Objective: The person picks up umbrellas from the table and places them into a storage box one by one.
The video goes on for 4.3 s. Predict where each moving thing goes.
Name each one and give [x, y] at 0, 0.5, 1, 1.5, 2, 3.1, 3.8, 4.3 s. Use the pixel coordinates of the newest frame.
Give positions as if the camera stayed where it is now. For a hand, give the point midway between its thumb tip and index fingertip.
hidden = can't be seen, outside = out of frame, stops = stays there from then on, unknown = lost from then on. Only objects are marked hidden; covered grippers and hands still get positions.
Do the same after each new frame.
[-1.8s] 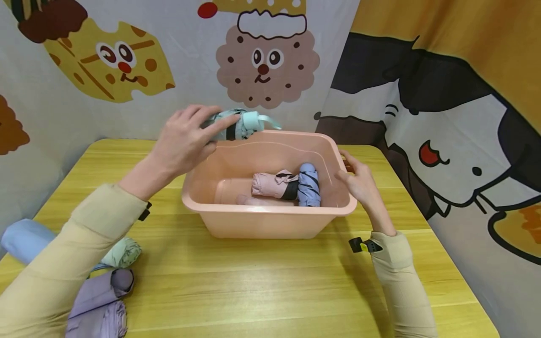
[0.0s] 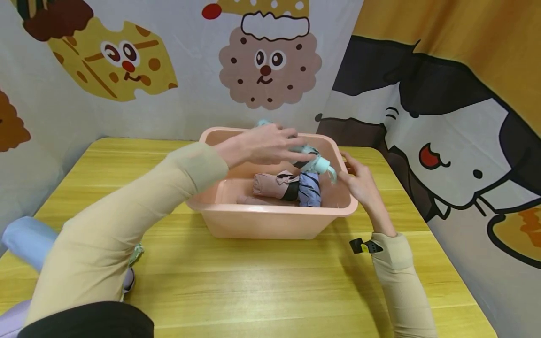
grey-teal folded umbrella with black strap: [301, 155] [308, 164] [307, 177] [302, 182] [300, 181] [275, 193] stops
left hand: [303, 158] [312, 172] [312, 178] [306, 181] [305, 177] [281, 136] [215, 128] [163, 157]

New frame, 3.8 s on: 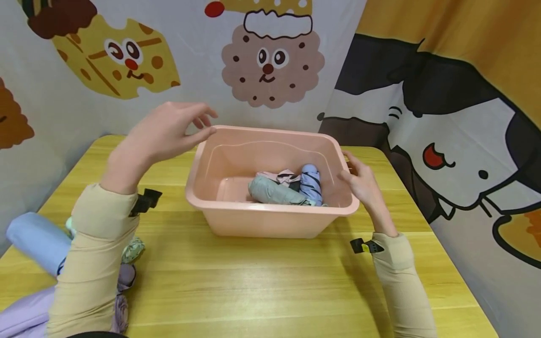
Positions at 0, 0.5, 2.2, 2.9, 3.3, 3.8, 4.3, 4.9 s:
mint green folded umbrella: [128, 249] [128, 249] [116, 244] [138, 223] [143, 194] [154, 157] [174, 141] [208, 131]
left hand: [217, 126] [165, 155] [118, 248] [143, 228] [149, 199] [160, 163] [180, 146] [224, 144]

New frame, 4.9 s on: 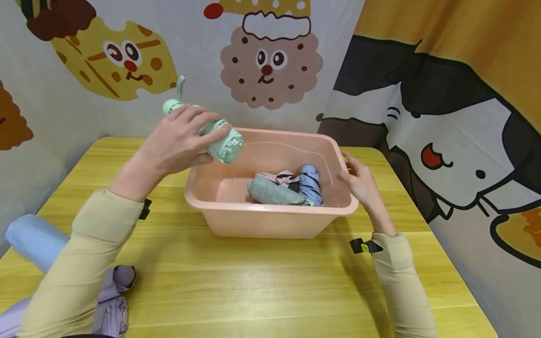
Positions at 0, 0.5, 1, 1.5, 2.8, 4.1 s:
mint green folded umbrella: [208, 131] [242, 131] [277, 141] [300, 163] [307, 187] [305, 184]
left hand: [223, 145] [254, 145] [284, 153] [306, 174] [309, 184] [252, 155]

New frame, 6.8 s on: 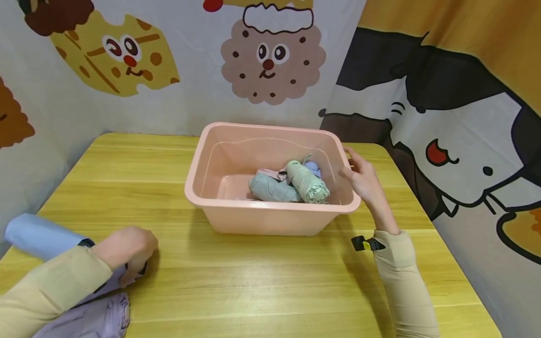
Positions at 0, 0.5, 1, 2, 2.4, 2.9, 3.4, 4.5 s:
purple folded umbrella with round handle: [106, 284] [110, 271] [115, 256] [156, 194] [168, 158] [177, 124] [212, 121] [293, 145]
long light blue folded umbrella: [49, 239] [44, 239] [36, 239] [21, 250] stops

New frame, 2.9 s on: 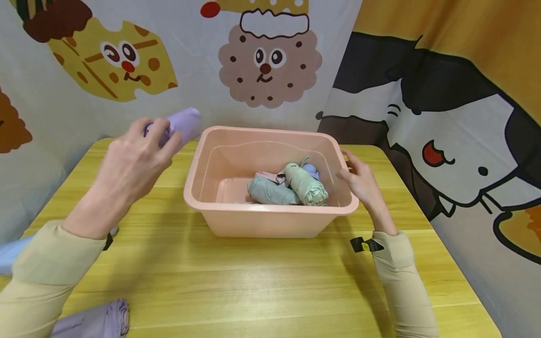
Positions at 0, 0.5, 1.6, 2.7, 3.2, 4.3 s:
purple folded umbrella with round handle: [176, 128] [210, 125] [291, 147] [312, 162] [321, 173] [321, 173]
left hand: [169, 141] [201, 134] [281, 144] [312, 169] [326, 183] [267, 162]

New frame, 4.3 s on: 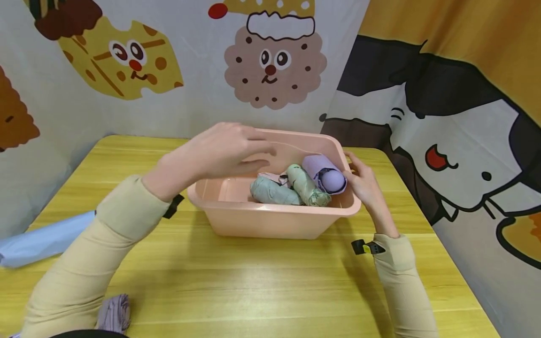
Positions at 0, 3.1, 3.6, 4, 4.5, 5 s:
lavender folded umbrella: [112, 315] hidden hidden [139, 257] [139, 235] [143, 220]

